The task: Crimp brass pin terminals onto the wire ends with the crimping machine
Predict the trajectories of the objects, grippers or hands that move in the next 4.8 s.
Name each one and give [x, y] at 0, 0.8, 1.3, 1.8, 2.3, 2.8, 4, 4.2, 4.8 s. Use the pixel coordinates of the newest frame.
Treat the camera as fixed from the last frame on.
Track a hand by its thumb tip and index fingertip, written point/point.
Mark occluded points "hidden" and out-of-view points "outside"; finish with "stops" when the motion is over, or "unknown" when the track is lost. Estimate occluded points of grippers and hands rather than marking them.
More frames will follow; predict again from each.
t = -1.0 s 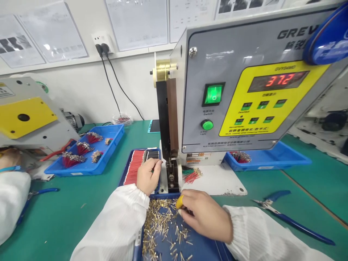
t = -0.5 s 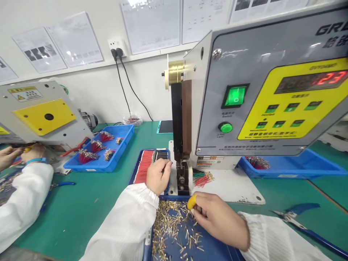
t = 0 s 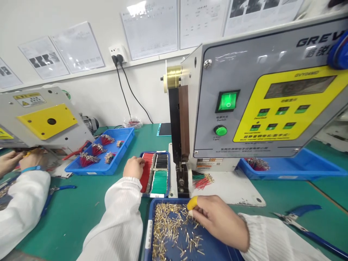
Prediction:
brass pin terminal: hidden hidden [186, 210] [186, 210] [186, 209] [186, 211] [182, 176] [182, 169] [181, 166]
short colored wires: hidden [148, 160] [164, 170] [164, 170] [164, 169] [163, 168] [170, 164] [174, 165] [175, 165]
left hand: [141, 163]/[144, 163] [145, 160]/[148, 160] [159, 170]/[162, 174] [160, 170]/[162, 174] [160, 168]/[161, 171] [159, 163]/[162, 166] [166, 163]/[170, 164] [167, 164]/[173, 163] [167, 165]/[174, 164]
right hand: [192, 209]/[192, 214] [192, 209]/[197, 216] [190, 207]/[204, 217] [190, 207]/[203, 215] [190, 206]/[203, 215] [190, 210]/[201, 218] [184, 175]/[185, 175] [184, 164]/[185, 170] [183, 163]/[187, 171]

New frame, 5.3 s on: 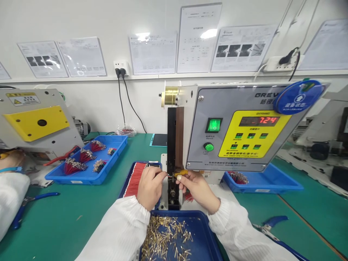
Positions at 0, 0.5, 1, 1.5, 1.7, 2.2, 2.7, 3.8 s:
brass pin terminal: [174, 176] [174, 176] [174, 176] [174, 175] [174, 175] [174, 176] [192, 177] hidden
short colored wires: [169, 175] [169, 176] [169, 175] [169, 175] [169, 175] [169, 176] [188, 183] hidden
right hand: [176, 174]/[179, 182] [177, 173]/[180, 180] [177, 175]/[179, 180] [177, 174]/[179, 180] [177, 175]/[178, 180] [177, 175]/[179, 180] [195, 176]/[196, 180] [191, 215]/[197, 219]

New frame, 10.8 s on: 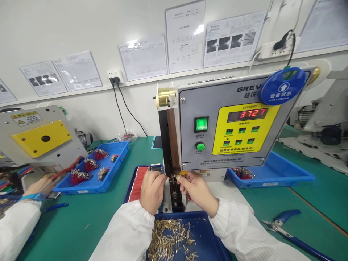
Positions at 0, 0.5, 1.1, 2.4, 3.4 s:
brass pin terminal: [175, 177] [174, 177] [174, 178] [196, 187] hidden
short colored wires: [169, 178] [169, 177] [169, 178] [190, 189] hidden
right hand: [178, 176]/[180, 180] [177, 176]/[178, 180] [177, 176]/[181, 182] [199, 183]/[201, 187] [188, 230]/[189, 234]

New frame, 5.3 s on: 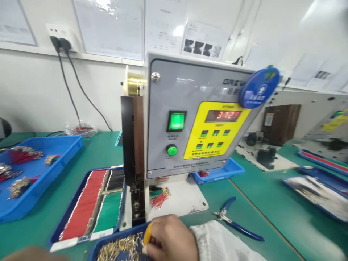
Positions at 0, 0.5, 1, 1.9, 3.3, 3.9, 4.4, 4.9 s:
brass pin terminal: hidden hidden hidden hidden hidden [141, 241] [135, 218] [137, 196]
short colored wires: hidden hidden hidden [93, 185] [109, 179] [118, 192] [118, 193] [118, 180]
right hand: [144, 250]/[147, 246] [147, 251]/[152, 252] [146, 247]/[149, 251] [143, 249]/[160, 256] [141, 247]/[164, 251] [141, 235]/[162, 247] [134, 222]/[135, 212] [136, 194]/[139, 197]

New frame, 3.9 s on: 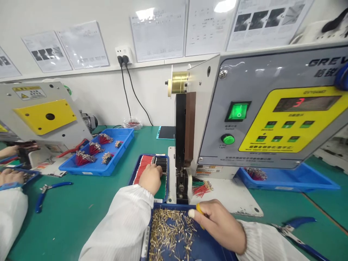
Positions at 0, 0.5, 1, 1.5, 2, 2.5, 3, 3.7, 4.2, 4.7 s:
brass pin terminal: [189, 212] [185, 192] [185, 177] [185, 173] [184, 172] stops
short colored wires: [164, 173] [164, 174] [163, 164] [166, 165] [171, 167] [175, 170] stops
left hand: [158, 173]/[161, 177] [157, 166]/[160, 170] [158, 164]/[160, 167] [162, 161]/[165, 165] [167, 166]/[170, 168] [168, 169]/[172, 169] stops
right hand: [189, 207]/[208, 225] [185, 194]/[183, 188] [185, 175]/[186, 179] [187, 172]/[189, 176] [186, 169]/[187, 177] stops

